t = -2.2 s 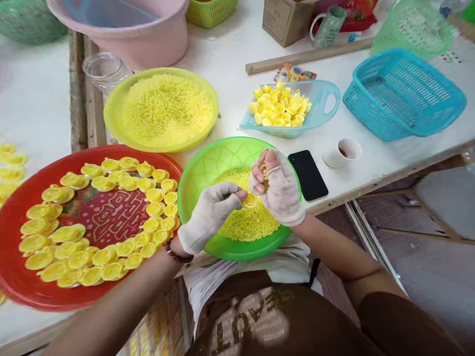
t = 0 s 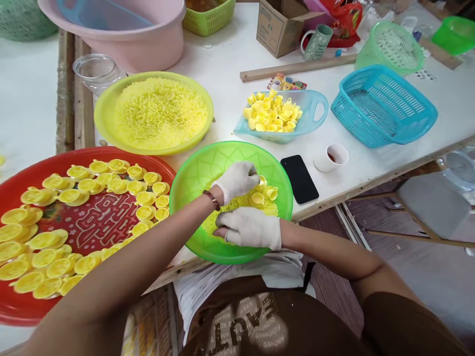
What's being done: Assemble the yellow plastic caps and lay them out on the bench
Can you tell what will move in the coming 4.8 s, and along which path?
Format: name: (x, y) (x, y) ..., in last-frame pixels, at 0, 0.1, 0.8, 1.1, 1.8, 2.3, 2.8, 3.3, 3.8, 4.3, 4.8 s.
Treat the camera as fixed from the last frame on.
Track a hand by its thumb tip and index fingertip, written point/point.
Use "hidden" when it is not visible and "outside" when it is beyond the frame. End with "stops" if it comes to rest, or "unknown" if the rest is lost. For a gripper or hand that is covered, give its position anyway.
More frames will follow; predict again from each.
yellow plastic cap: (261, 182) (248, 180) (240, 203) (231, 199) (213, 208) (225, 206) (162, 207) hidden hidden hidden hidden
yellow plastic cap: hidden hidden hidden hidden hidden hidden hidden hidden (261, 198) (232, 180) (236, 204)
left hand: (256, 178)/(255, 182) (244, 176)/(241, 180) (239, 195)/(234, 206) (231, 192)/(227, 201) (209, 201)/(206, 216) (226, 201)/(224, 214) (148, 203)/(153, 212) (42, 202)/(49, 210) (259, 206)/(264, 200) (227, 190)/(233, 179) (239, 214)/(243, 202)

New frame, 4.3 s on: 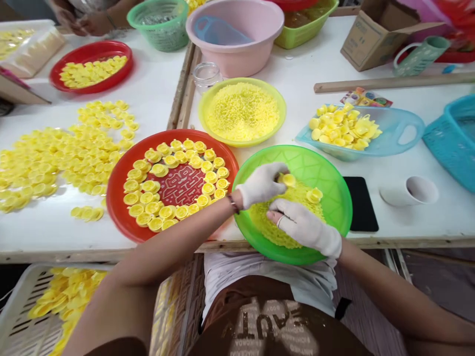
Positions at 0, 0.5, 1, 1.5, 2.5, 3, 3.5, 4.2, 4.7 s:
yellow plastic cap: (289, 180) (291, 203) (292, 205) (286, 198) (287, 199) (222, 176) hidden hidden hidden
left hand: (283, 188)/(290, 179) (294, 213)/(298, 203) (292, 216)/(299, 204) (284, 208)/(285, 189) (289, 200)/(287, 194) (214, 177)/(216, 176) unknown
right hand: (269, 212)/(270, 221) (318, 161)/(309, 175) (318, 167)/(307, 179) (318, 173)/(316, 185) (293, 197)/(293, 194) (285, 207)/(280, 206) (277, 215)/(271, 215) stops

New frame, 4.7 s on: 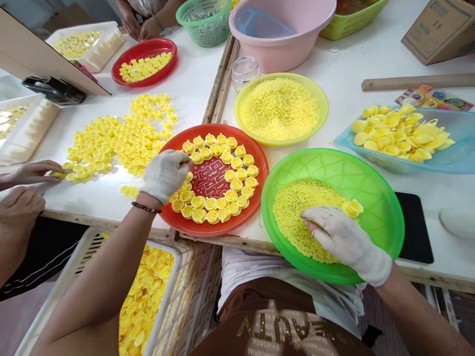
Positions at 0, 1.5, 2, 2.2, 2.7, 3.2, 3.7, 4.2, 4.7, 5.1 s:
yellow plastic cap: (353, 208) (353, 208) (362, 210) (340, 178) (305, 181) (331, 209) (330, 209) (330, 206) (331, 209) (244, 168)
left hand: (191, 164)/(193, 164) (261, 171)/(260, 167) (357, 200)/(354, 202) (337, 177)/(332, 179) (312, 181)/(307, 174) (338, 203)/(329, 204) (337, 203)/(327, 205) (335, 202)/(326, 201) (339, 204)/(329, 205) (244, 166)/(244, 164)

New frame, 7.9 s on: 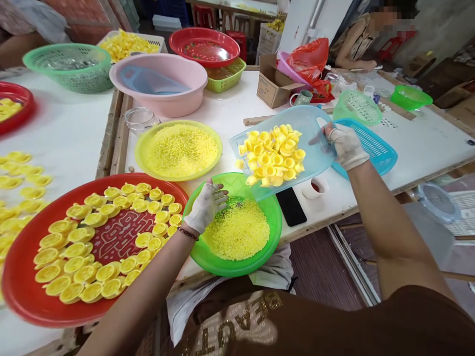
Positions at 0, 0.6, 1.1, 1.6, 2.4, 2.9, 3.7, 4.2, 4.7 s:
translucent blue plastic scoop: hidden (276, 143) (277, 151) (276, 149) (268, 155) stops
yellow plastic cap: hidden hidden hidden hidden (219, 218) (233, 229) (232, 226) (226, 228) (145, 226)
left hand: (211, 176)/(224, 185) (206, 176)/(226, 185) (223, 201)/(221, 195) (242, 224)/(242, 222) (223, 223)/(219, 215) (238, 234)/(235, 227) (235, 233)/(231, 221) (227, 235)/(226, 223) (146, 229)/(143, 229)

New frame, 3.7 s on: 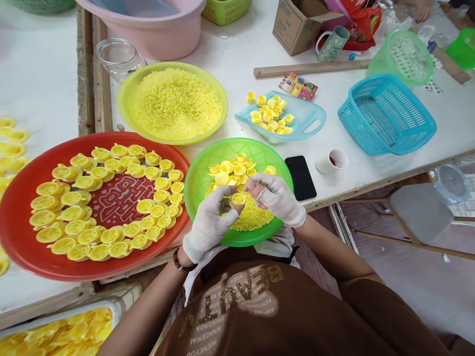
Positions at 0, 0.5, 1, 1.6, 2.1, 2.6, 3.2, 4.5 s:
yellow plastic cap: (238, 199) (233, 201) (142, 193) stops
yellow plastic cap: hidden hidden hidden hidden (246, 202) (244, 197) (235, 198) hidden
left hand: (242, 206)/(237, 193) (233, 208)/(231, 196) (143, 196)/(140, 195) (240, 182)/(235, 173) (253, 207)/(245, 198) (242, 200)/(236, 192) (234, 194)/(231, 205) (129, 173)/(128, 186)
right hand: (248, 183)/(246, 191) (251, 190)/(246, 197) (237, 204)/(241, 211) (254, 178)/(251, 189) (264, 156)/(254, 172) (270, 160)/(260, 174) (247, 188)/(235, 192) (236, 206)/(234, 210)

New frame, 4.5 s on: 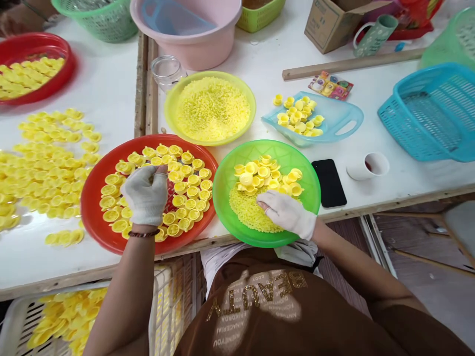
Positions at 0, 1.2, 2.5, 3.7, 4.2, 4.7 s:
yellow plastic cap: hidden (276, 194) (266, 193) (152, 177) hidden hidden
left hand: (171, 168)/(169, 179) (273, 195)/(277, 186) (263, 192)/(261, 189) (152, 178)/(152, 178) (166, 170)/(165, 175) (249, 170)/(249, 171)
right hand: (260, 206)/(258, 210) (297, 151)/(287, 168) (290, 169)/(281, 180) (273, 180)/(269, 186) (254, 224)/(253, 214) (259, 198)/(263, 204)

